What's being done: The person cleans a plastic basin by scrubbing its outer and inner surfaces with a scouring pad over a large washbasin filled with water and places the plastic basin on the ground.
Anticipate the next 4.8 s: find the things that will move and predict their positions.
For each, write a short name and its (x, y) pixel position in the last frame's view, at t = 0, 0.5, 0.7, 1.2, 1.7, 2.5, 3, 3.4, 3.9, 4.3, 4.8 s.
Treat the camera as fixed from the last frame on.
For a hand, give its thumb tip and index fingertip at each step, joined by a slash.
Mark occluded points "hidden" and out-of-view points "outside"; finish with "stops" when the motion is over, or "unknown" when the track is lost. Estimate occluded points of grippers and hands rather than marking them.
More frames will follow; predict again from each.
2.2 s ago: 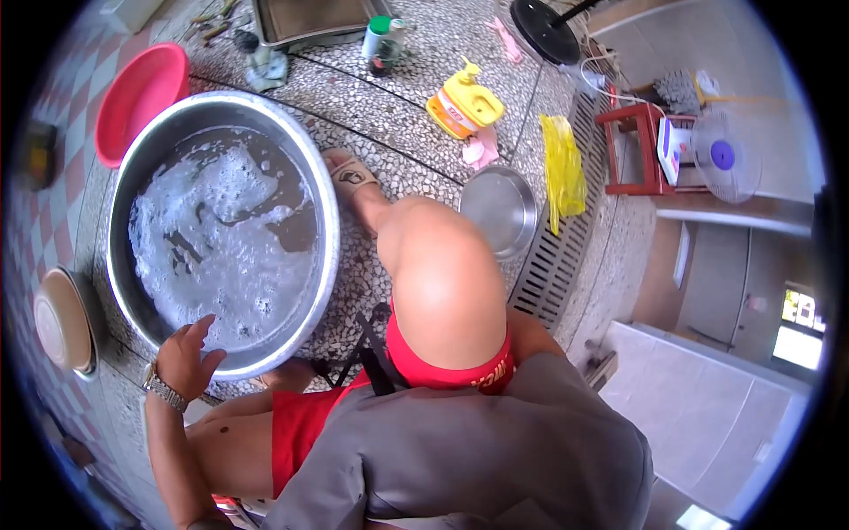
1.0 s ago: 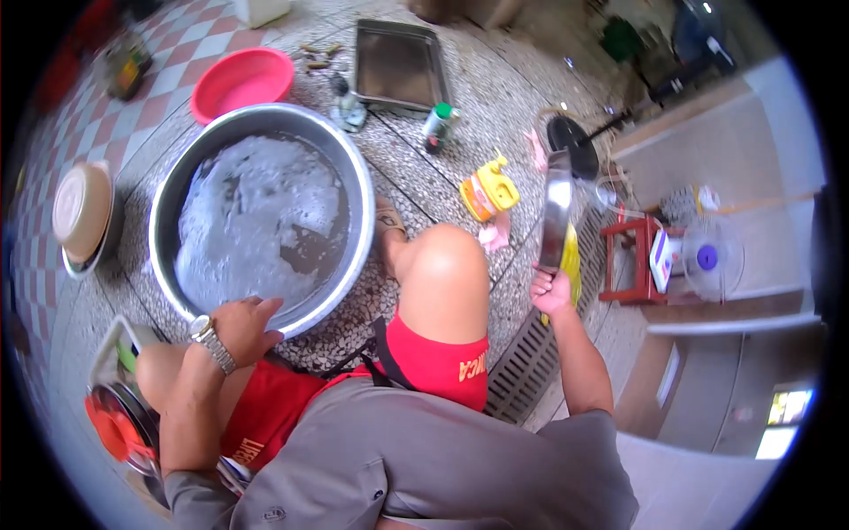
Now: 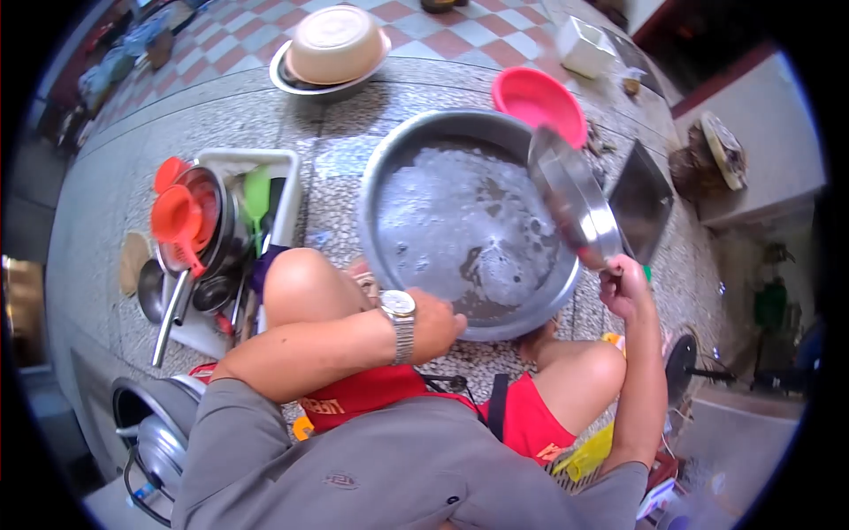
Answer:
round stainless steel pan: (574, 199) (525, 184) (503, 159) (298, 161) (276, 197) (286, 202) stops
yellow dish soap jug with pump: (613, 342) (613, 342) (613, 342) (613, 342) (613, 342) (620, 357) (639, 342) (657, 316) stops
clear bottle with dark label: (625, 286) (625, 286) (625, 286) (625, 286) (625, 286) (625, 286) (625, 286) (625, 286) (623, 290) (654, 295) (650, 287)
left hand: (440, 334)/(445, 323) (453, 213)/(409, 141) (424, 164)/(380, 139) (269, 203)/(276, 200) (263, 232)/(275, 231) (266, 176)/(286, 160) (543, 302)/(540, 285) (532, 303)/(525, 291) (536, 311)/(529, 298) (528, 317)/(518, 304) (521, 317)/(510, 305)
right hand: (609, 260)/(604, 266) (595, 237)/(589, 246) (582, 214)/(576, 222) (584, 232)/(571, 229) (592, 255)/(584, 255) (627, 375)/(635, 377) (659, 338)/(658, 348) (667, 320)/(670, 329) (649, 284)/(651, 283) (681, 284)/(681, 285) (673, 283)/(678, 282)

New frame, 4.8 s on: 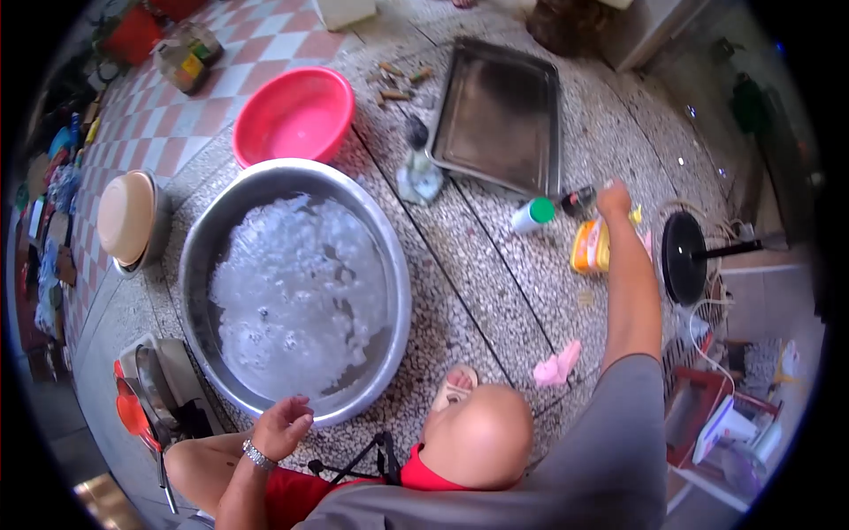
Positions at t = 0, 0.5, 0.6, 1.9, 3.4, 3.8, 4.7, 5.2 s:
white canister with green lid: (532, 216) (527, 216) (529, 215) (579, 223) stops
large turquoise plastic basin: hidden (220, 19) (220, 19) (220, 19) (218, 360) (214, 350) (195, 324) (141, 338)
left hand: (309, 419)/(305, 403) (312, 421)/(309, 405) (313, 422)/(310, 405) (300, 461)/(297, 440) (237, 475)/(204, 448) (241, 454)/(222, 433) (134, 420)/(131, 398) (111, 440)/(107, 422)
right hand: (603, 187)/(612, 179) (530, 216)/(543, 192) (531, 220)/(546, 197) (467, 219)/(473, 205) (308, 369)/(305, 343) (304, 362)/(303, 340) (340, 347)/(355, 326) (330, 296)/(354, 274)

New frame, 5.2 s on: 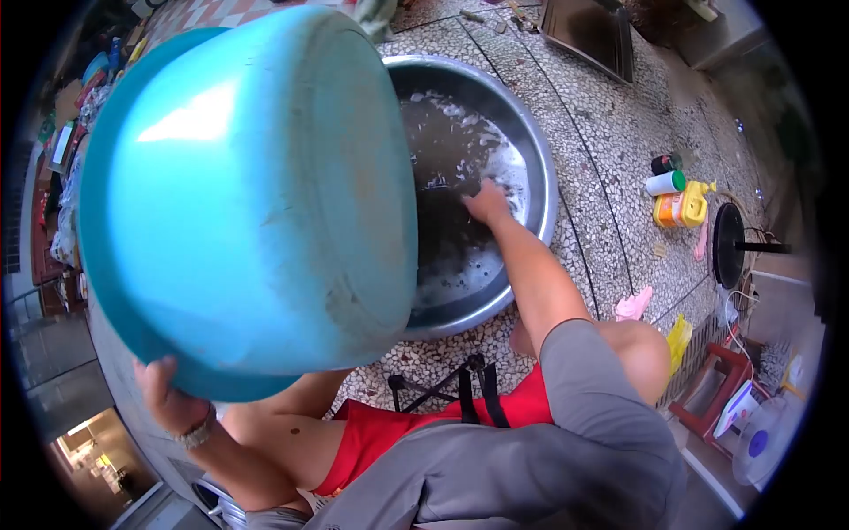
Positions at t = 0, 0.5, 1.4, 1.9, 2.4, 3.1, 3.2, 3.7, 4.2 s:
large turquoise plastic basin: (252, 199) (232, 204) (232, 216) (233, 211) (286, 197) (401, 153) (381, 158) (407, 153) (403, 161)
left hand: (162, 358)/(158, 329) (142, 378)/(137, 343) (148, 393)/(143, 364) (147, 378)/(147, 347) (203, 366)/(185, 314) (345, 384)/(336, 322) (289, 353)/(312, 303) (370, 342)/(364, 307) (343, 364)/(347, 299)
right hand: (460, 198)/(483, 181) (377, 244)/(377, 238) (448, 160)/(455, 154) (382, 235)/(380, 230) (480, 211)/(481, 216) (431, 135)/(468, 109) (410, 179)/(479, 117) (479, 116)/(481, 97) (455, 76)/(473, 58)

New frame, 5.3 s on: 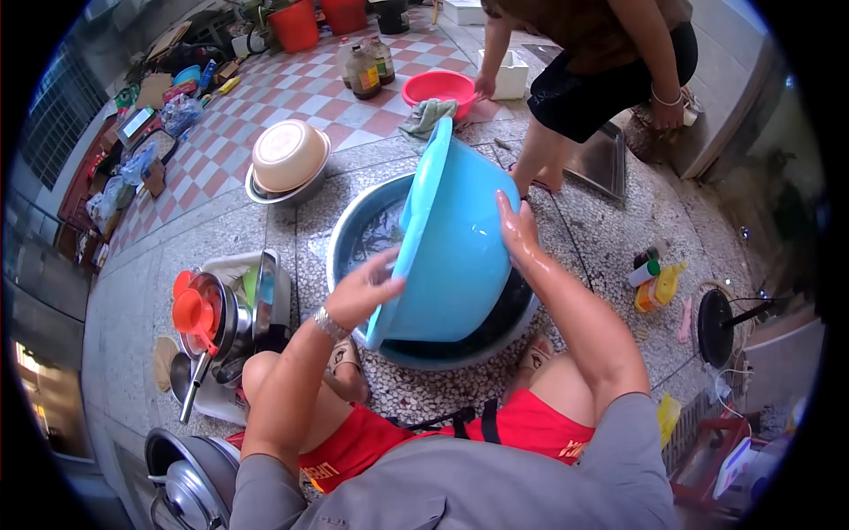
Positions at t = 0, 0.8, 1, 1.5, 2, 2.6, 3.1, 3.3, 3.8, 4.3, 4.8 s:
large turquoise plastic basin: (446, 238) (449, 230) (445, 229) (410, 230) (378, 227) (370, 215) (357, 221) (370, 207) (366, 226) (348, 224) (350, 226)
dark steel wool scouring pad: hidden hidden hidden hidden hidden hidden hidden (476, 272) (466, 233) (382, 171) (379, 162)
left hand: (404, 280)/(406, 255) (419, 306)/(404, 283) (415, 336)/(404, 309) (381, 229)/(376, 224) (322, 215)/(324, 213) (309, 229)/(311, 224) (284, 256)/(277, 241) (306, 235)/(305, 229) (313, 235)/(316, 229) (300, 242)/(303, 238) (305, 247)/(307, 242)
right hand: (496, 194)/(515, 198) (487, 215)/(502, 214) (483, 205)/(498, 208) (441, 226)/(485, 200) (459, 209)/(471, 202) (488, 273)/(488, 250) (466, 269)/(464, 260) (471, 305)/(471, 290) (467, 216)/(476, 203) (382, 182)/(382, 161) (381, 171)/(376, 161)

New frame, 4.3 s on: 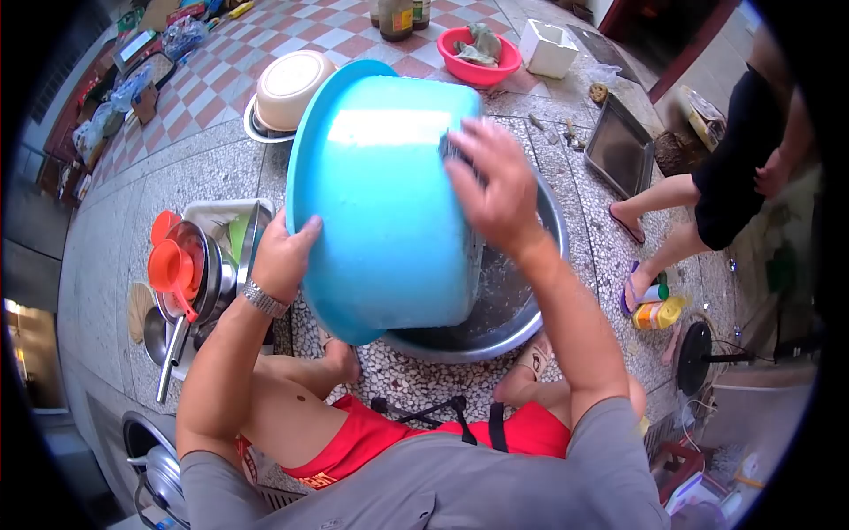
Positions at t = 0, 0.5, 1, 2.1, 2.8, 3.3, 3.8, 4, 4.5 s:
large turquoise plastic basin: (385, 201) (387, 204) (398, 211) (398, 225) (437, 218) (432, 222) (400, 218) (393, 216) (426, 203)
dark steel wool scouring pad: (455, 148) (451, 134) (447, 271) (362, 329) (479, 96) (418, 297) (495, 155) (495, 213) (488, 105)
left hand: (318, 218)/(321, 210) (325, 225)/(325, 216) (332, 224)/(333, 214) (297, 210)/(339, 230) (356, 217)/(380, 235) (363, 233)/(369, 235) (349, 272)/(347, 260) (342, 267)/(341, 258) (363, 272)/(357, 259)
right hand: (453, 164)/(456, 134) (451, 148)/(446, 131) (457, 277)/(445, 259) (365, 351)/(356, 338) (475, 93)/(479, 91) (429, 311)/(421, 289) (492, 137)/(495, 131) (490, 218)/(501, 197) (487, 112)/(493, 109)

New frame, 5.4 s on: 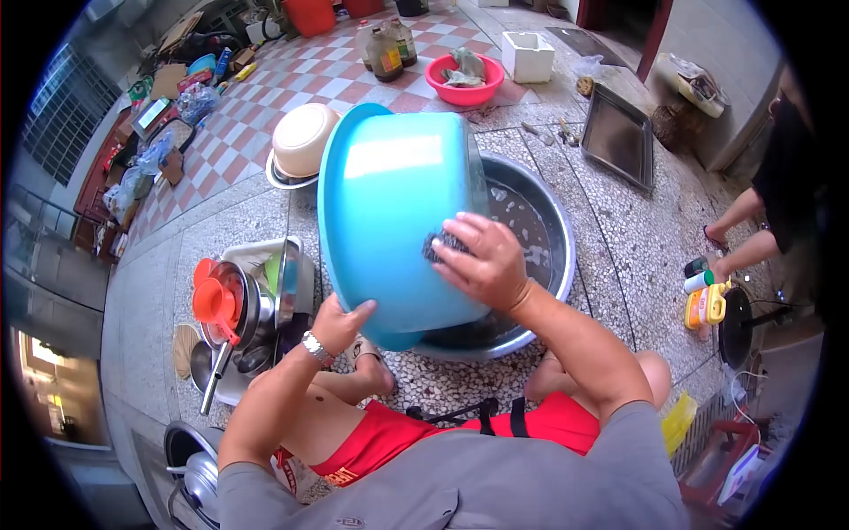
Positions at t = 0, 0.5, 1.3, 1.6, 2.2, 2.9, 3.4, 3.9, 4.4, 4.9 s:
large turquoise plastic basin: (403, 225) (415, 228) (439, 227) (432, 223) (435, 221) (442, 220) (419, 222) (406, 230) (410, 232) (440, 232)
dark steel wool scouring pad: (442, 248) (438, 137) (396, 182) (412, 113) (381, 249) (438, 119) (435, 168) (437, 215) (434, 122) (408, 126)
left hand: (374, 302)/(376, 296) (394, 334)/(395, 322) (392, 255)/(389, 249) (404, 292)/(392, 273) (397, 291)/(385, 268) (405, 293)/(393, 270) (379, 282)/(373, 268) (355, 294)/(353, 279) (347, 284)/(350, 277) (379, 287)/(379, 276)
right hand: (445, 259)/(441, 239) (434, 147)/(439, 134) (393, 183)/(392, 159) (412, 108)/(417, 99) (391, 251)/(383, 232) (442, 118)/(446, 111) (441, 171)/(446, 149) (448, 226)/(452, 198) (437, 123)/(448, 114) (412, 132)/(417, 115)

